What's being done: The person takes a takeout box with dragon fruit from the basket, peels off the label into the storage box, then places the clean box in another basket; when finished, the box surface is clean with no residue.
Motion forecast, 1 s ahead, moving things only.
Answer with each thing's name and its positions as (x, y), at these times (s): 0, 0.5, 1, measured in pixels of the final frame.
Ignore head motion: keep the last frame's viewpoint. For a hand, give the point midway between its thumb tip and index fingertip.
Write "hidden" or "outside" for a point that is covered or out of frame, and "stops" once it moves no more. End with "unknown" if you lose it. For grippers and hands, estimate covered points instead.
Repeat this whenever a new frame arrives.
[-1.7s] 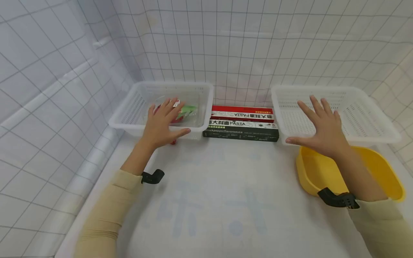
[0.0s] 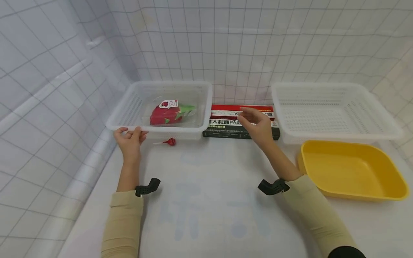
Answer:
right hand: (233, 113) (209, 97) (193, 90)

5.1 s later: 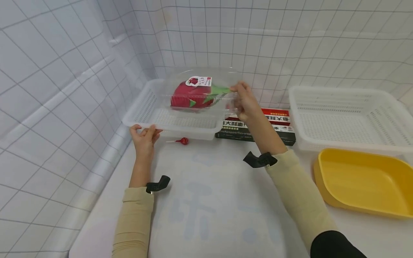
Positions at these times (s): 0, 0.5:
clear takeout box with dragon fruit: (202, 92) (218, 100)
white and red fruit label: (199, 82) (216, 90)
right hand: (227, 85) (246, 93)

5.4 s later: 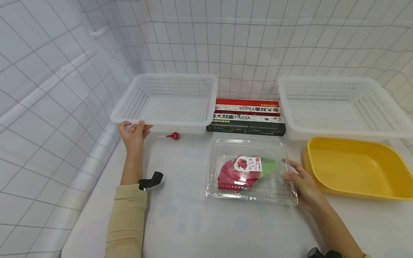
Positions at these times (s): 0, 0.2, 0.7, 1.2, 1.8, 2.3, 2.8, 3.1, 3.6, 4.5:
left hand: (130, 122) (131, 122) (150, 125) (183, 140) (202, 156) (207, 160) stops
right hand: (276, 167) (276, 166) (281, 163) (283, 162) (269, 158) (255, 159) (254, 162) (254, 162) (252, 163) (251, 159)

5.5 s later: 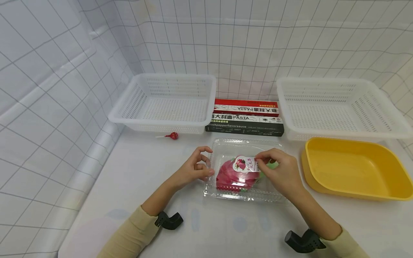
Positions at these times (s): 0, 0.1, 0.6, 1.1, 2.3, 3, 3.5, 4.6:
white and red fruit label: (246, 164) (247, 163) (249, 161) (255, 159) (299, 155) (321, 153) (329, 155) (322, 170)
right hand: (251, 159) (252, 158) (255, 157) (262, 154) (307, 154) (329, 151) (338, 152) (323, 165)

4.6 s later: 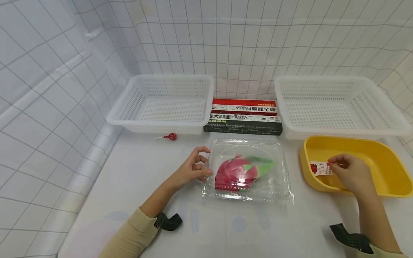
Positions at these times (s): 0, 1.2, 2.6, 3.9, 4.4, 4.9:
clear takeout box with dragon fruit: (247, 171) (247, 171) (247, 171) (242, 169) (245, 152) (258, 133)
left hand: (205, 161) (207, 161) (208, 162) (200, 162) (200, 145) (214, 123)
right hand: (322, 163) (322, 164) (352, 129) (360, 128) stops

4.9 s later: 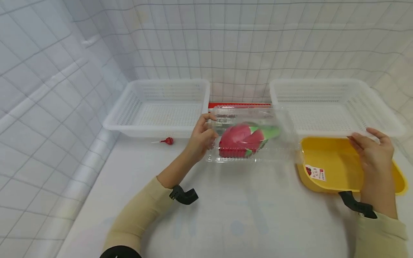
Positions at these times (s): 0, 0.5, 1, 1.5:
clear takeout box with dragon fruit: (253, 135) (268, 123) (278, 112) (297, 104)
left hand: (209, 126) (222, 111) (233, 98) (252, 88)

